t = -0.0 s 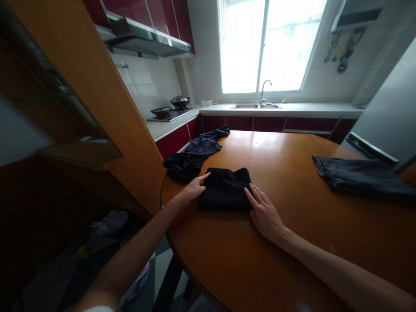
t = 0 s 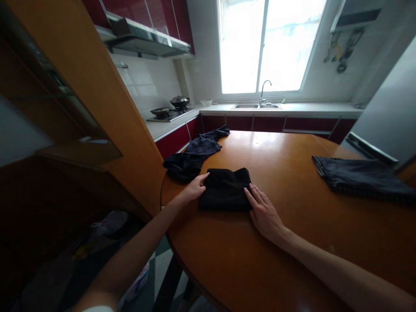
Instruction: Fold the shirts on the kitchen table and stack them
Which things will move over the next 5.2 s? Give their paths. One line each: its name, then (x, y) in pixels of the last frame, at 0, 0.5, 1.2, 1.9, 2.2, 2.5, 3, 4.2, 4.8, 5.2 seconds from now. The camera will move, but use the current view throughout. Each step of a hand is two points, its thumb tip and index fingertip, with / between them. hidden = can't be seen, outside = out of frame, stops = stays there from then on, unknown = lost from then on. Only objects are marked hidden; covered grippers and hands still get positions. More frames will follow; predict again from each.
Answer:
black folded shirt: (225, 191) (228, 192) (231, 190) (232, 190) (232, 190) (232, 191) (229, 190) (229, 189) (226, 189) (239, 188)
left hand: (206, 188)/(211, 171) (237, 183)/(239, 172) (236, 182)/(235, 171) (235, 183)/(236, 173) (232, 183)/(235, 173) stops
right hand: (256, 210)/(245, 188) (256, 203)/(241, 182) (248, 165)/(245, 164) (244, 168)/(243, 168) (237, 174)/(233, 169) (246, 172)/(244, 168) (245, 209)/(232, 192) (253, 189)/(251, 180) (242, 191)/(246, 185) (255, 189)/(261, 178)

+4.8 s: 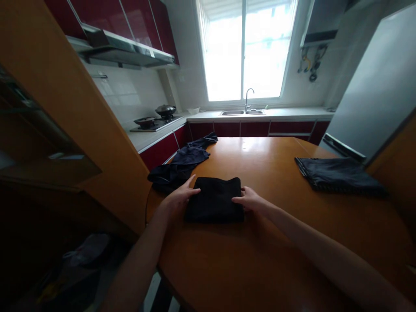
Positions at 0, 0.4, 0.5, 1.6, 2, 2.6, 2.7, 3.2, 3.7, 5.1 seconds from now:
black folded shirt: (215, 199) (223, 197) (236, 193) (336, 165) (333, 166) (331, 171) (332, 170) (335, 167) stops
left hand: (204, 189)/(197, 177) (213, 188)/(208, 178) (226, 185)/(221, 173) (324, 159)/(310, 149) unknown
right hand: (232, 199)/(236, 192) (244, 196)/(250, 184) (260, 192)/(263, 181) (362, 164)/(364, 161) (355, 161)/(358, 156) (334, 156)/(337, 152) (336, 154)/(339, 150) (359, 157)/(359, 154) (282, 174)/(275, 168) (253, 192)/(252, 184)

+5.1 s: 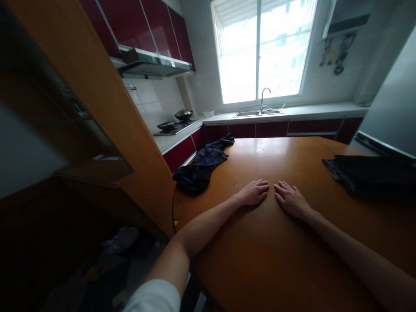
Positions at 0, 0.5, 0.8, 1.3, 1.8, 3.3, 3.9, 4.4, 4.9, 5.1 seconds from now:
navy button-up shirt: (207, 159) (206, 160) (207, 160) (222, 160) (260, 182) (260, 193) (251, 187) (257, 188) (266, 210) (267, 213)
left hand: (268, 194)/(272, 189) (210, 168)/(210, 162) (206, 167)/(207, 164) (233, 154)/(233, 154) (288, 194)/(281, 195) (252, 173)/(257, 163) (201, 171)/(204, 168) (229, 213)/(240, 202) (238, 243)/(248, 242) (250, 189)/(254, 184)
right hand: (276, 194)/(274, 186) (277, 194)/(274, 186) (276, 194)/(275, 186) (277, 192)/(274, 185) (300, 176)/(294, 174) (283, 177)/(277, 173) (298, 178)/(295, 185) (314, 217)/(300, 208) (328, 268)/(325, 272) (301, 208)/(299, 213)

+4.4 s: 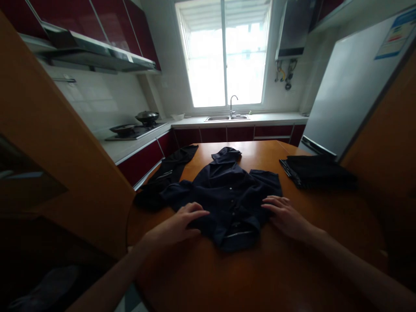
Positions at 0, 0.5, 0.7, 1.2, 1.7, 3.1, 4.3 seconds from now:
navy button-up shirt: (226, 194) (233, 216) (234, 219) (231, 208) (222, 203) (232, 202) (228, 202)
left hand: (196, 226)/(208, 212) (203, 260)/(214, 255) (217, 197)/(222, 191) (213, 155)/(213, 156) (184, 161)/(183, 161) (199, 160)/(199, 161) (174, 226)/(181, 211)
right hand: (274, 214)/(263, 208) (283, 262)/(282, 267) (263, 209)/(262, 214) (257, 183)/(255, 186) (234, 170)/(234, 169) (247, 159)/(250, 158) (287, 191)/(289, 195)

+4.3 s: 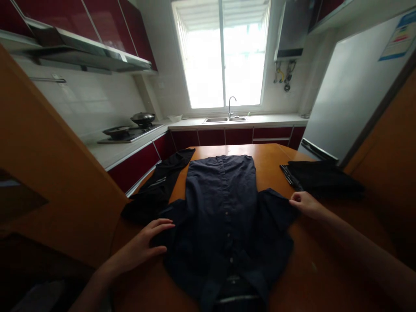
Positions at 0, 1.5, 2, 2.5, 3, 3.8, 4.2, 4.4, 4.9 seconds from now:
navy button-up shirt: (226, 212) (240, 235) (240, 218) (240, 215) stops
left hand: (165, 243)/(174, 226) (202, 240)/(212, 231) (222, 184)/(218, 177) (214, 170)/(212, 164) (221, 173)/(222, 167) (231, 174)/(232, 168) stops
right hand: (290, 201)/(292, 205) (287, 234)/(280, 232) (256, 186)/(257, 178) (224, 179)/(223, 172) (228, 166)/(229, 162) (239, 184)/(233, 175) (246, 165)/(245, 159) (243, 183)/(238, 174) (237, 170)/(236, 164)

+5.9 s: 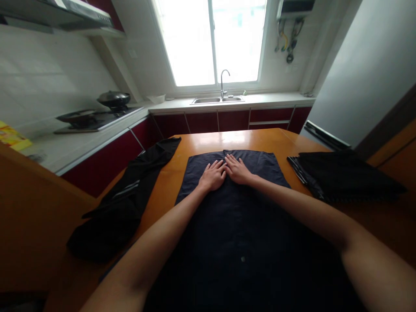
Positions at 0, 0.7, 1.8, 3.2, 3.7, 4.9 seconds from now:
navy button-up shirt: (239, 222) (237, 223) (244, 260) (253, 296) (255, 301) (242, 250)
left hand: (227, 172)/(227, 164) (227, 171)/(227, 163) outside/(237, 278) outside unknown
right hand: (225, 168)/(224, 158) (255, 175)/(255, 165) (269, 274)/(255, 241) outside unknown

